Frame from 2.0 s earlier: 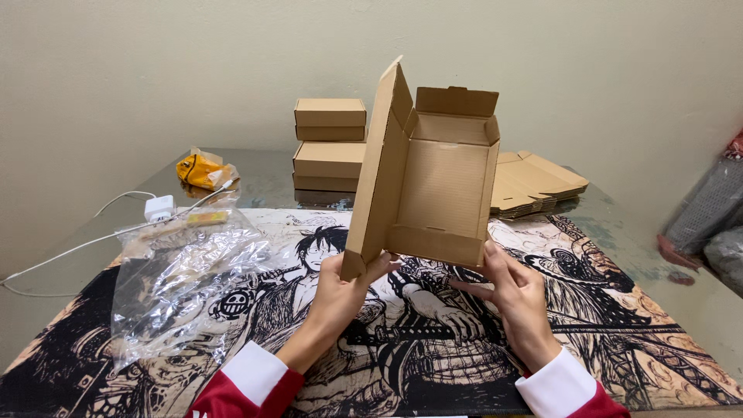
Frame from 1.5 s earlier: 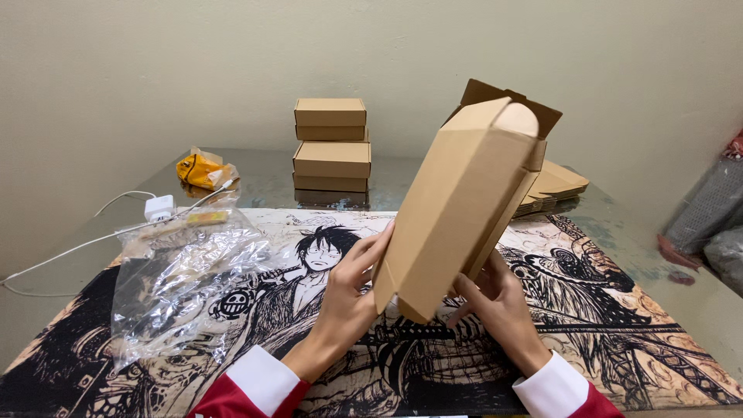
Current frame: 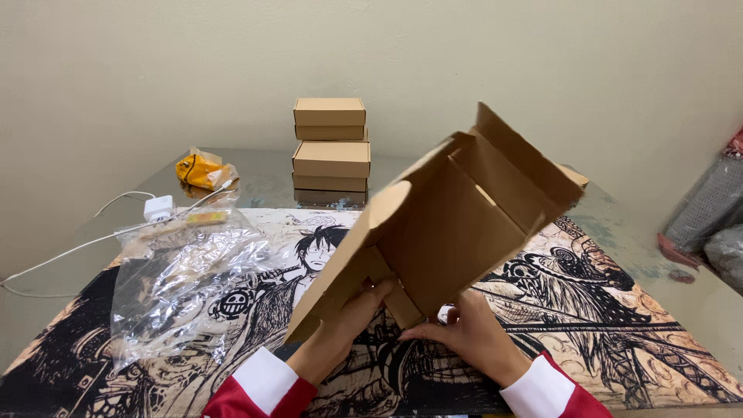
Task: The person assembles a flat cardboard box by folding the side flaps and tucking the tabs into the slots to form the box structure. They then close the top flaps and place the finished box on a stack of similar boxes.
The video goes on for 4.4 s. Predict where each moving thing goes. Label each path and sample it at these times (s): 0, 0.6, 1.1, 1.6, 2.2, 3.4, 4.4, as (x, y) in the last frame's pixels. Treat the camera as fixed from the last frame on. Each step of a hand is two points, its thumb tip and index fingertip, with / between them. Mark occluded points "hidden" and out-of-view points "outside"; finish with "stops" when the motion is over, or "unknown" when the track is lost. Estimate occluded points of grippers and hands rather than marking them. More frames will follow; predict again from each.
brown cardboard mailer box: (443, 226) (442, 207) (442, 214) (435, 226) (424, 250) (447, 221) (464, 210)
left hand: (392, 277)/(395, 268) (403, 266)/(393, 245) (356, 242)/(375, 230) (361, 245)/(370, 240) (347, 259)/(351, 249) (406, 286)/(405, 264) (440, 316)/(437, 290)
right hand: (403, 335)/(415, 302) (436, 297)/(429, 293) (423, 312)/(412, 274) (495, 248)/(474, 241) (478, 273)/(435, 276) (496, 254)/(471, 238) (464, 273)/(470, 275)

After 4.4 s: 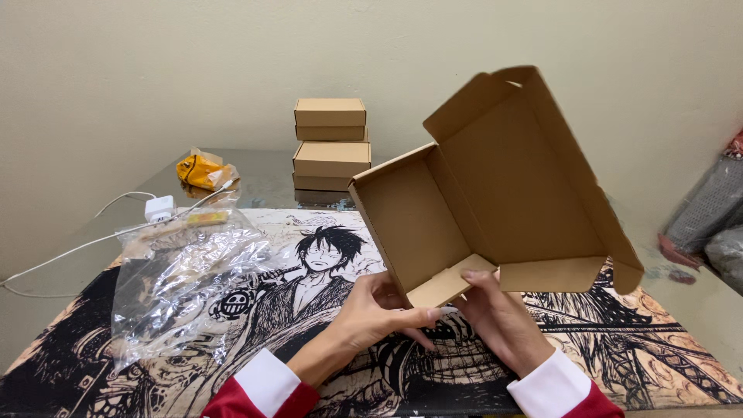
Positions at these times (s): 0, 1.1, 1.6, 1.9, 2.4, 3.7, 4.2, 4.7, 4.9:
brown cardboard mailer box: (464, 209) (500, 250) (503, 251) (502, 250) (430, 214) (512, 262) (439, 209) (448, 228) (460, 230)
left hand: (440, 314)/(437, 289) (435, 332)/(424, 321) (436, 332)/(432, 318) (436, 333)/(428, 323) (429, 300)/(425, 282) (436, 334)/(428, 311) (428, 298)/(422, 277) (406, 270)/(391, 239) (398, 276)/(373, 212)
right hand: (464, 272)/(470, 274) (445, 286)/(439, 266) (445, 282)/(450, 261) (450, 280)/(448, 264) (451, 267)/(455, 255) (444, 278)/(428, 271) (454, 265)/(454, 256) (497, 246)/(489, 252) (509, 248)/(501, 243)

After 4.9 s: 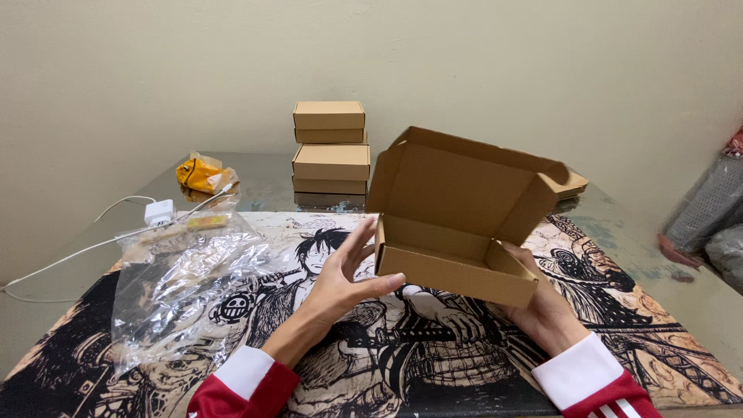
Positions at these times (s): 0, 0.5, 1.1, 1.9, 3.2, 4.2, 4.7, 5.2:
brown cardboard mailer box: (459, 232) (441, 220) (437, 228) (432, 260) (427, 263) (427, 274) (424, 268) (433, 267)
left hand: (397, 280)/(372, 216) (384, 257)/(359, 227) (374, 249)/(387, 235) (382, 252)/(368, 218) (374, 248)/(359, 212) (376, 255)/(365, 226) (378, 250)/(372, 215) (385, 262)/(378, 226)
right hand: (508, 250)/(500, 245) (508, 248)/(483, 239) (503, 250)/(490, 230) (487, 255)/(485, 233) (480, 261)/(490, 222) (476, 265)/(480, 227) (476, 261)/(485, 217) (520, 236)/(500, 231)

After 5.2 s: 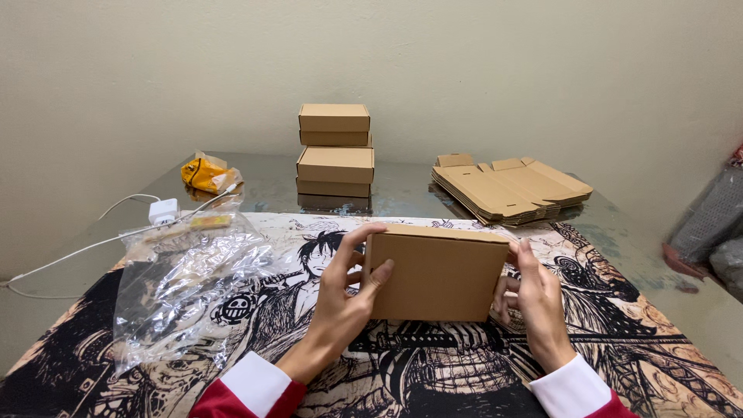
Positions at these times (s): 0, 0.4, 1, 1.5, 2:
left hand: (389, 268)/(382, 231) (386, 265)/(379, 234) (366, 242)/(368, 247) (365, 241)/(368, 226) (362, 242)/(367, 223)
right hand: (525, 245)/(504, 239) (500, 247)/(486, 256) (496, 248)/(481, 252) stops

